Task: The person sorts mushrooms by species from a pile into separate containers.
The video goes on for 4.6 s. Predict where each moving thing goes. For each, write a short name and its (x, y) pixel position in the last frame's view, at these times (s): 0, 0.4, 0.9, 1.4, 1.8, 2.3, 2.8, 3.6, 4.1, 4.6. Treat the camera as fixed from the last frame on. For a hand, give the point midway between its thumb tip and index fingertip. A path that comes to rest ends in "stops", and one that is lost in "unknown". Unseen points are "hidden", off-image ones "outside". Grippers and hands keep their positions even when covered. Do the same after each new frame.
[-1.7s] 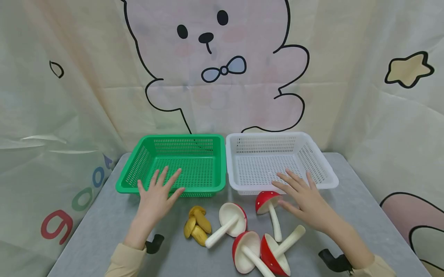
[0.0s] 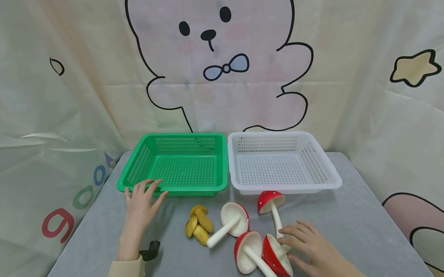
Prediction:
red-capped mushroom with white stem: (280, 253) (280, 253) (280, 253) (281, 254) (280, 251) (276, 240) (267, 224) (245, 198) (230, 184) (217, 176)
right hand: (284, 252) (284, 255) (286, 255) (286, 258) (285, 255) (283, 241) (273, 224) (253, 199) (239, 184) (224, 174)

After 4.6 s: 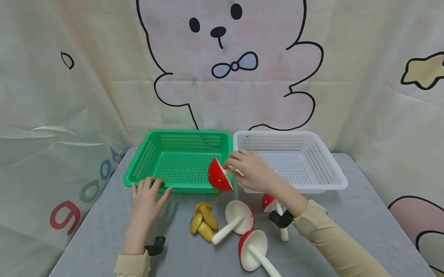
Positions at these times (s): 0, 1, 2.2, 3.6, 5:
red-capped mushroom with white stem: (223, 174) (202, 167) (196, 172) stops
right hand: (231, 172) (211, 164) (204, 171) (209, 168) (224, 203)

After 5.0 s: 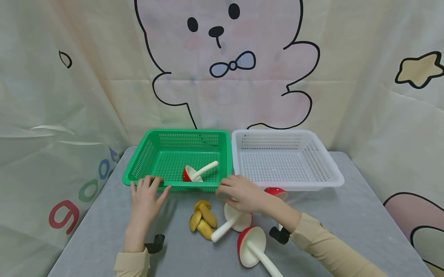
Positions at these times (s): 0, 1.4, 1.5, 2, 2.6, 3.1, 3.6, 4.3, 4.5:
red-capped mushroom with white stem: (234, 219) (233, 220) (233, 220) (233, 219) (233, 215) (234, 211) (233, 204) (224, 179) (220, 170)
right hand: (223, 200) (228, 229) (228, 229) (228, 227) (229, 222) (228, 218) (227, 210) (217, 186) (213, 177)

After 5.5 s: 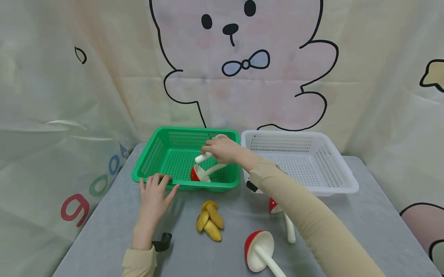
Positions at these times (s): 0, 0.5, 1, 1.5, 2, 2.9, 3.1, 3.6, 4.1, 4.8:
right hand: (211, 154) (211, 154) (214, 153) (216, 158) (222, 165) (242, 202) (246, 215) (255, 243) (256, 247) (256, 243)

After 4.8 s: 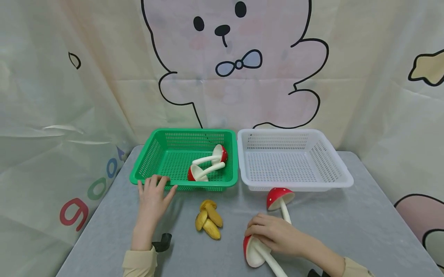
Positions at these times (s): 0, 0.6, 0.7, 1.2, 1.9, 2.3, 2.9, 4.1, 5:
red-capped mushroom with white stem: (261, 250) (252, 235) (249, 231) (243, 216) (228, 182) (217, 167) (201, 150) stops
right hand: (253, 239) (249, 224) (248, 221) (241, 203) (229, 167) (219, 150) (209, 134) (211, 137) (218, 135)

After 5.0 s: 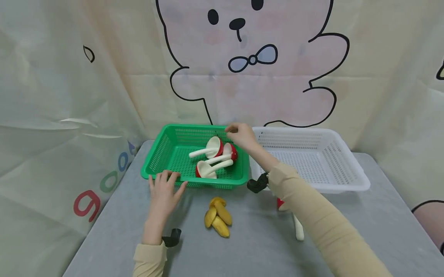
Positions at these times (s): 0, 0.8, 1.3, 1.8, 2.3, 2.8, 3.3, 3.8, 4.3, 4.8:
red-capped mushroom with white stem: (293, 207) (293, 207) (293, 207) (293, 207) (293, 207) (297, 206) (297, 206) (293, 208) (275, 209) (263, 202)
right hand: (230, 133) (240, 143) (253, 161) (267, 179) (283, 198) (288, 206) (288, 205) (288, 203) (273, 201) (260, 194)

